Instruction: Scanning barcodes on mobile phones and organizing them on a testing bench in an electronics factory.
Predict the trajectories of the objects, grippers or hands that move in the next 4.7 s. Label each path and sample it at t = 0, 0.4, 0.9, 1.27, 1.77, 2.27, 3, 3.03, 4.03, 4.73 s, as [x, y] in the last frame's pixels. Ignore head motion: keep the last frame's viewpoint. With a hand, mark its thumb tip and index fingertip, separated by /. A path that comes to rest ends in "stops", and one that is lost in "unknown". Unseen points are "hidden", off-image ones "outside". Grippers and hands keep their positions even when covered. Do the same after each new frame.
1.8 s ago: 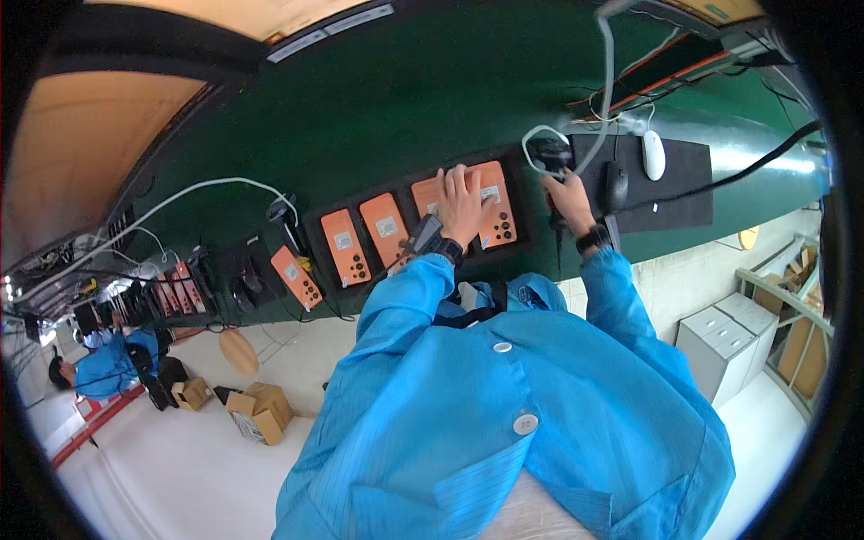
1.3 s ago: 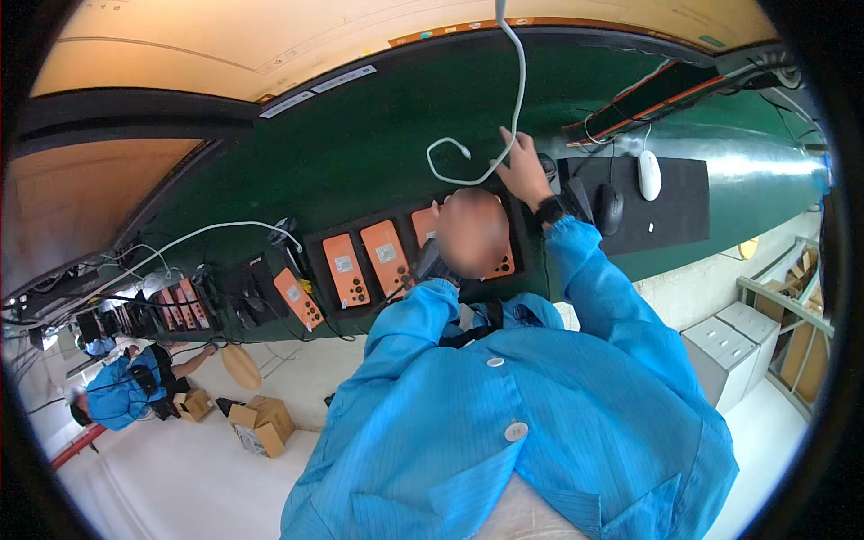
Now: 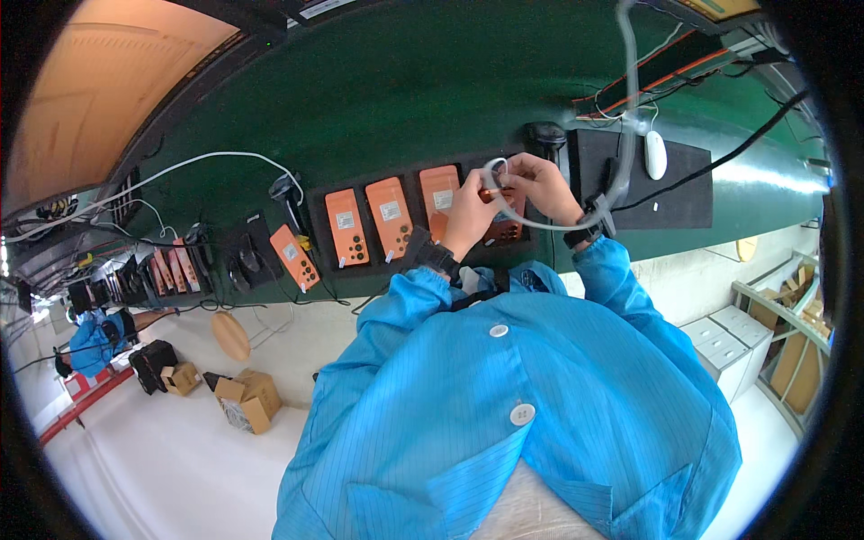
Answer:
white USB cable: [594, 216] [546, 169] [537, 84] stops
orange phone: [502, 209] [504, 211] [489, 182] stops
white USB cable: [209, 155] [209, 155] [209, 155] [240, 130] [254, 174] [274, 157] [280, 116] [280, 116] [329, 83] [296, 90]
black barcode scanner: [285, 193] [285, 193] [285, 193] [285, 193] [293, 190] [328, 245] [287, 199] stops
orange phone: [347, 228] [347, 228] [347, 228] [347, 228] [347, 228] [347, 228] [347, 228] [347, 228] [350, 244] [361, 253]
left hand: [508, 197]/[495, 176] [508, 200]/[488, 167] [441, 205]/[425, 188] [327, 255]/[326, 252] [315, 196]/[312, 193] [356, 257]/[357, 261] [316, 209]/[306, 209] [318, 207]/[303, 206] [357, 238]/[355, 226] [364, 244]/[343, 238]
right hand: [506, 180]/[504, 175] [505, 186]/[507, 181] [509, 146]/[507, 131] [318, 201]/[317, 190] [364, 209]/[350, 174] [364, 210]/[350, 177] [392, 197]/[389, 185] [401, 200]/[398, 189] [344, 221]/[347, 216] [374, 221]/[370, 212]

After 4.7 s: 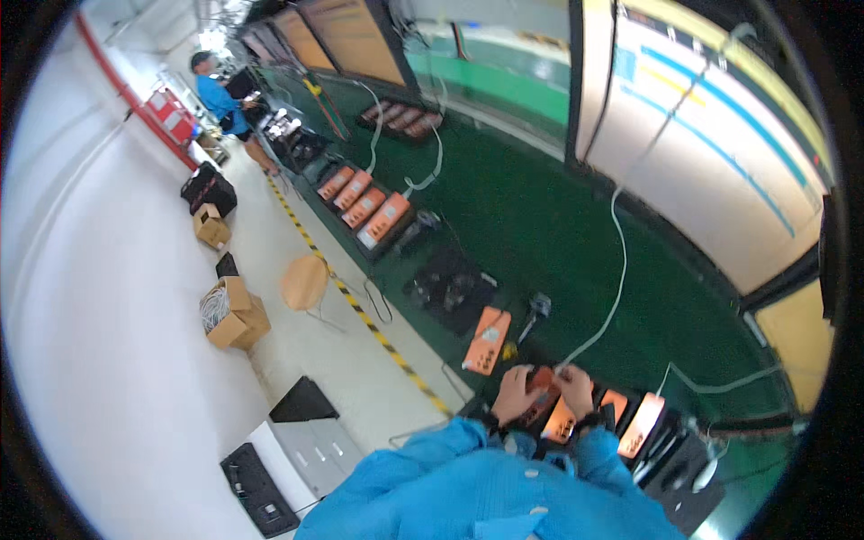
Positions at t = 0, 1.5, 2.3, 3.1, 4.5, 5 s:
white USB cable: [622, 263] [621, 283] stops
orange phone: [541, 391] [557, 352] stops
left hand: [542, 387]/[533, 368] [372, 391]/[377, 394] [307, 273]/[313, 278] [324, 212]/[324, 210] [324, 206]/[322, 204] [325, 202]/[323, 201]
right hand: [556, 379]/[558, 371] [317, 346]/[324, 345] [363, 253]/[370, 253] [386, 283]/[402, 288] [378, 269]/[397, 273] [376, 253]/[386, 256]

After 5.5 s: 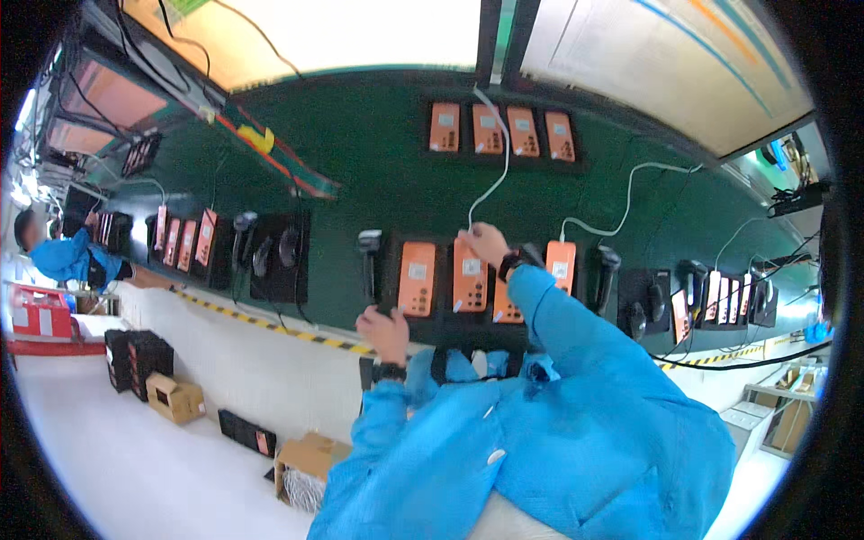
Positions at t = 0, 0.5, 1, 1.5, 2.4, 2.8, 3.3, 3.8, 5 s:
white USB cable: [508, 155] [526, 161] [544, 174] [531, 166] [531, 168] [533, 172] [531, 169] [535, 166] [545, 168]
black barcode scanner: [370, 247] [370, 246] [487, 284] [499, 286] [506, 284] [510, 282] [512, 282] [509, 282] [373, 239]
left hand: [391, 310]/[371, 309] [380, 266]/[372, 263] [486, 311]/[476, 315] [506, 305]/[491, 311] [508, 298]/[493, 308] [515, 299]/[496, 312] [510, 300]/[495, 311] [510, 295]/[497, 303] [519, 285]/[515, 273]
right hand: [462, 238]/[471, 232] [471, 247]/[476, 243] [519, 276]/[531, 250] [515, 279]/[527, 244] [516, 270]/[527, 252] [514, 273]/[527, 246] [520, 272]/[526, 247] [519, 268]/[529, 246] [536, 278]/[533, 270]

